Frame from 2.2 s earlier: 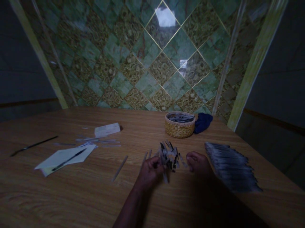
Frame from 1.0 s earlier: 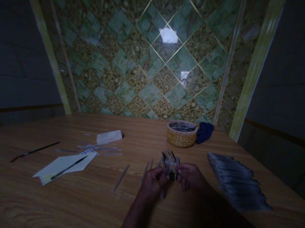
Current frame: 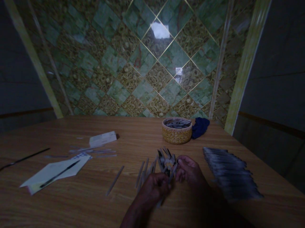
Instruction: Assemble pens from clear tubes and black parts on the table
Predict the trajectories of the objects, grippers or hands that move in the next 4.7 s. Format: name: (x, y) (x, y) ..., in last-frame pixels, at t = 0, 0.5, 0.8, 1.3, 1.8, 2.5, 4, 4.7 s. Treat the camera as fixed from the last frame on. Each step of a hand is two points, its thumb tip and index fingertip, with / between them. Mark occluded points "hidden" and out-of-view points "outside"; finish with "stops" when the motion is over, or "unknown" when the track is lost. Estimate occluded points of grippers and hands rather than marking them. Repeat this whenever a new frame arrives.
clear pen tube: (168, 184) (169, 185) (169, 185) (168, 186) (166, 186) (168, 185) (171, 181) (174, 177)
left hand: (171, 187)/(171, 192) (173, 186)/(172, 191) (173, 186)/(172, 191) (172, 185)/(171, 192) (169, 189)/(166, 194) (169, 192)/(164, 194) (168, 188)/(165, 192) (175, 182)/(171, 189)
right hand: (179, 159)/(178, 162) (178, 160)/(177, 161) (179, 161)/(178, 163) (178, 162)/(178, 164) (178, 167)/(178, 168) (179, 165)/(179, 173) (177, 167)/(180, 174) (179, 173)/(178, 171)

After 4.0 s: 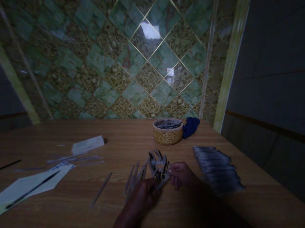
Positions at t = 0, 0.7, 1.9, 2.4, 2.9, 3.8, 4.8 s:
clear pen tube: hidden hidden (150, 183) (151, 178) (151, 173) (158, 183) (162, 177)
left hand: (159, 193)/(155, 197) (166, 185)/(161, 193) (140, 176)/(141, 181) (151, 182)/(151, 186) (153, 175)/(151, 178) (159, 178)/(156, 180) (165, 188)/(167, 192)
right hand: (167, 169)/(171, 176) (169, 176)/(168, 174) unknown

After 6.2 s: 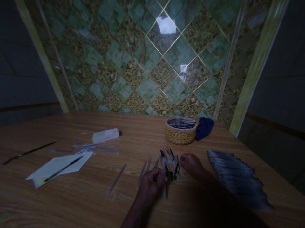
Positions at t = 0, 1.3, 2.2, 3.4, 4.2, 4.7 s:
clear pen tube: (165, 179) (163, 170) hidden (170, 182) (171, 177) (168, 175)
right hand: (183, 162)/(181, 164) (199, 155)/(199, 160) (197, 151)/(201, 158) (194, 147)/(198, 154) (188, 172)/(189, 174) (189, 176)/(188, 176)

